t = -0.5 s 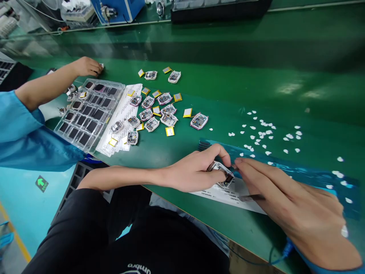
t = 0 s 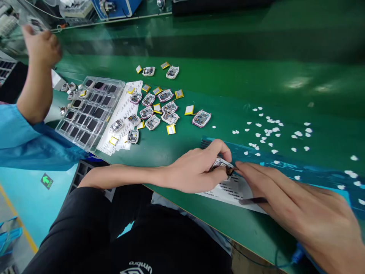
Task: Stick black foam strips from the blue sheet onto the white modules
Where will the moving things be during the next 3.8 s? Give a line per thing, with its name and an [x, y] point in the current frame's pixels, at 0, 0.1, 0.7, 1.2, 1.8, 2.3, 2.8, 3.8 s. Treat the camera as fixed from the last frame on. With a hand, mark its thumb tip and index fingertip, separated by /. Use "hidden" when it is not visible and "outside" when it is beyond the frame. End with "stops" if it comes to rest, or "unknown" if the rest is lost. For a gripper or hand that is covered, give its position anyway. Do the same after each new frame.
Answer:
white module with yellow-edged battery: [224, 167] [223, 170] [230, 174] [236, 174] [232, 180] [231, 181] [231, 174] [232, 176]
metal tweezers: [254, 201] [246, 200] [265, 194] [277, 190] [313, 218] [310, 211] [342, 207] [298, 175]
left hand: [224, 172]/[225, 163] [224, 173]/[226, 164] [230, 178]/[227, 172] [244, 181]/[239, 173] [239, 185]/[235, 183] [240, 185]/[233, 183] [235, 178]/[245, 175] [229, 191]/[260, 179]
right hand: [260, 176]/[245, 161] [255, 180]/[232, 163] [243, 174]/[229, 169] [260, 172]/[251, 177] [276, 196]/[269, 206] [272, 192]/[257, 201] [318, 188]/[294, 206] [265, 161]/[249, 181]

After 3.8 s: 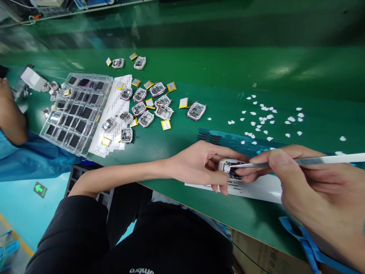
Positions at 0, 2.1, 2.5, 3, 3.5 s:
white module with yellow-edged battery: [231, 168] [224, 138] [217, 164] [225, 174] [224, 173]
metal tweezers: [299, 161] hidden [293, 166] [290, 189] [289, 176]
left hand: [230, 184]/[259, 168] [225, 141]/[233, 139] [223, 167]/[222, 169] [221, 173]/[220, 170] [221, 172]/[215, 171]

